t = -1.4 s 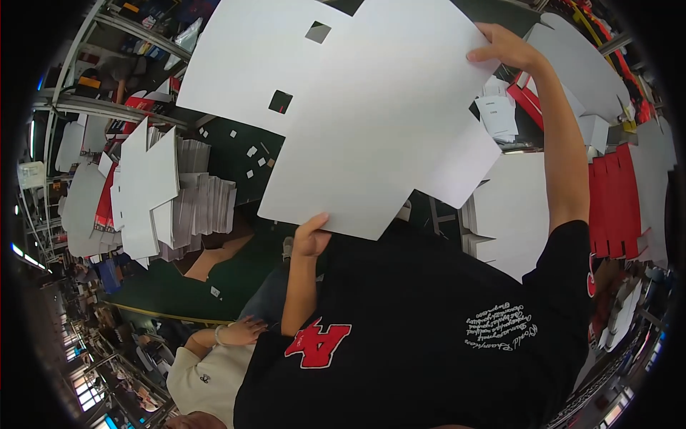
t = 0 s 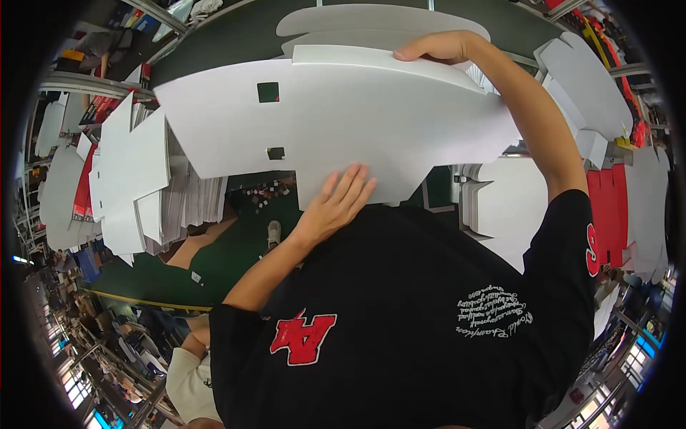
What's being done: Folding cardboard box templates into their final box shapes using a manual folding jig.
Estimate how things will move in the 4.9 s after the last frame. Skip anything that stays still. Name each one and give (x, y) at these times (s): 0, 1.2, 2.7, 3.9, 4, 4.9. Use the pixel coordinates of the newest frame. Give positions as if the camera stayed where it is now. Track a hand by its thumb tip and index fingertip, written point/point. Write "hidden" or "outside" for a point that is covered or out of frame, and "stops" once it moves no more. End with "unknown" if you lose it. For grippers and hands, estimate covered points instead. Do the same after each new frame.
white cardboard insert with two square holes: (359, 120) (383, 159) (375, 164) (390, 105) (390, 107) (381, 120)
left hand: (355, 198)/(373, 177) (325, 216)/(335, 206) (355, 230)/(364, 215) (385, 133)/(389, 130) (384, 135)/(386, 132) (335, 103)/(311, 93)
right hand: (397, 53)/(399, 59) (419, 84)/(417, 60) (415, 116)/(406, 108) (413, 70)/(404, 67) (410, 74)/(400, 71) (392, 102)/(387, 95)

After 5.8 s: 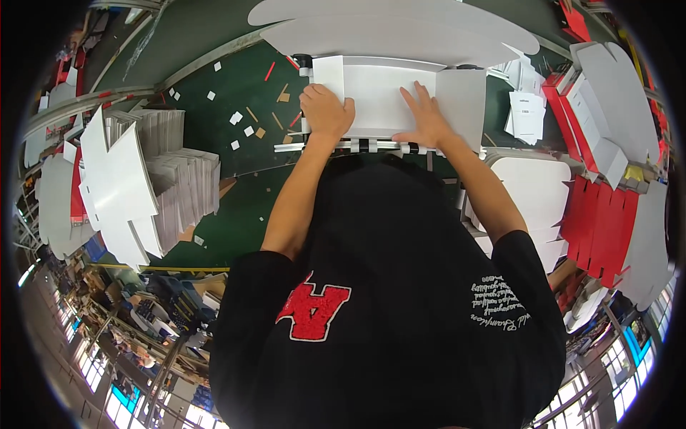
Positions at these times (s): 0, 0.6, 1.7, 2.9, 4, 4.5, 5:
white cardboard insert with two square holes: (386, 99) (395, 95) (404, 98) (383, 96) (378, 92) (386, 121) (444, 59)
red and white cardboard box template: (391, 54) (391, 54) (403, 50) (387, 51) (381, 47) (393, 60) outside
left hand: (348, 96)/(320, 86) (344, 82)/(329, 81) (339, 85)/(314, 82) (338, 85)/(317, 80) (342, 84)/(324, 79) (296, 104)/(275, 96) (336, 84)/(338, 78)
right hand: (398, 136)/(406, 88) (398, 135)/(404, 92) (465, 96)/(497, 86) (419, 116)/(442, 86) (432, 121)/(426, 126) (412, 141)/(413, 129) (453, 99)/(453, 86)

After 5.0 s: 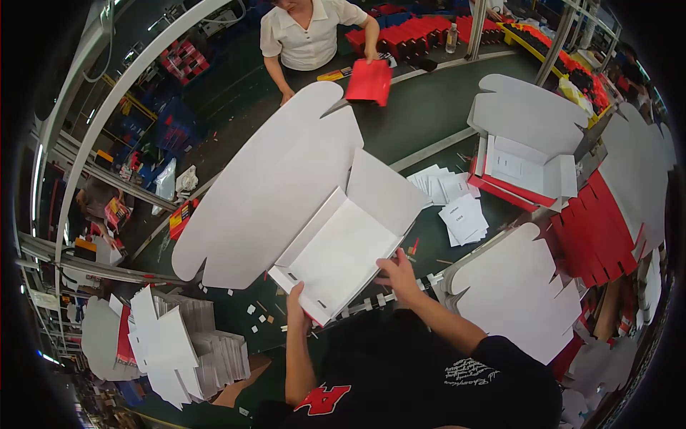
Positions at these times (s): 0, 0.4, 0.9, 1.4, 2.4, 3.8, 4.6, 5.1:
white cardboard insert with two square holes: (343, 247) (412, 173) (407, 96) (233, 216) stops
red and white cardboard box template: (311, 214) (392, 128) (394, 76) (227, 209) stops
red and white cardboard box template: (514, 295) (514, 295) (514, 295) (514, 295) (518, 305) (510, 309) (367, 267) (360, 263)
left hand: (303, 282)/(307, 276) (332, 238)/(341, 235) (310, 299)/(292, 298) (319, 306)/(305, 302) (447, 336)/(449, 327) (503, 281)/(498, 266) (270, 318)/(262, 298) (275, 303)/(273, 298)
right hand: (381, 262)/(385, 248) (447, 186)/(444, 184) (439, 110)/(436, 114) (425, 164)/(426, 161) (466, 326)/(485, 315) (535, 365)/(530, 365) (514, 258)/(487, 247) (457, 249)/(459, 252)

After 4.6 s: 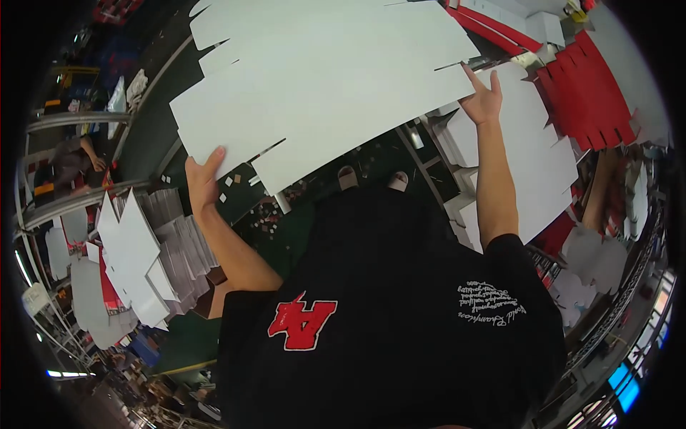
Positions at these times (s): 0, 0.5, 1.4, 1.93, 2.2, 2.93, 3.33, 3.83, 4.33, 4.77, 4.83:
red and white cardboard box template: (327, 70) (260, 102) (275, 64) (260, 59) (250, 56) (270, 91) (286, 81) (271, 65) (224, 71) (236, 72) (235, 67)
left hand: (222, 145)/(214, 133) (234, 149)/(232, 149) (298, 122)/(275, 105) (299, 119)/(271, 104) (308, 121)/(278, 105) (327, 151)/(308, 134) (312, 134)/(290, 124) (318, 158)/(294, 144) (311, 154)/(288, 137) (250, 138)/(226, 131) (263, 135)/(235, 125)
right hand: (494, 71)/(462, 62) (429, 66)/(432, 73) (322, 103)/(318, 73) (333, 106)/(327, 77) (336, 107)/(328, 81) (331, 119)/(334, 108) (331, 130)/(332, 109) (328, 117)/(322, 87) (263, 35)/(246, 4) (382, 64)/(395, 51) (379, 78)/(387, 62)

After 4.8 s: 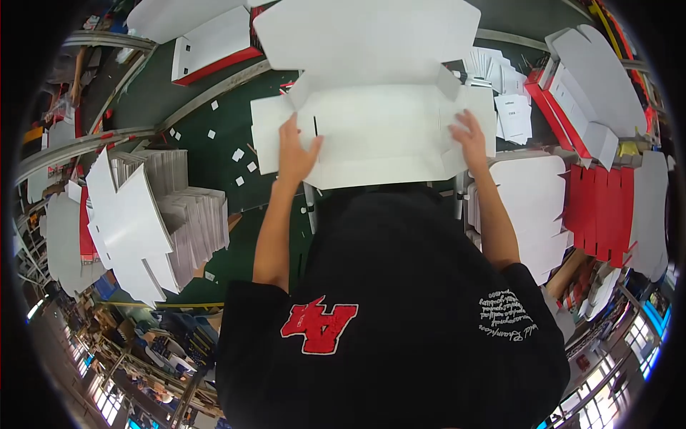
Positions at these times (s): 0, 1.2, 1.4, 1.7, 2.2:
left hand: (317, 135)/(288, 112) (324, 171)/(297, 121) (328, 174)/(316, 124) (324, 167)/(311, 125) (339, 140)/(324, 116)
right hand: (452, 125)/(462, 109) (382, 148)/(373, 101) (380, 147)/(371, 101) (380, 147)/(374, 100) (381, 145)/(358, 103)

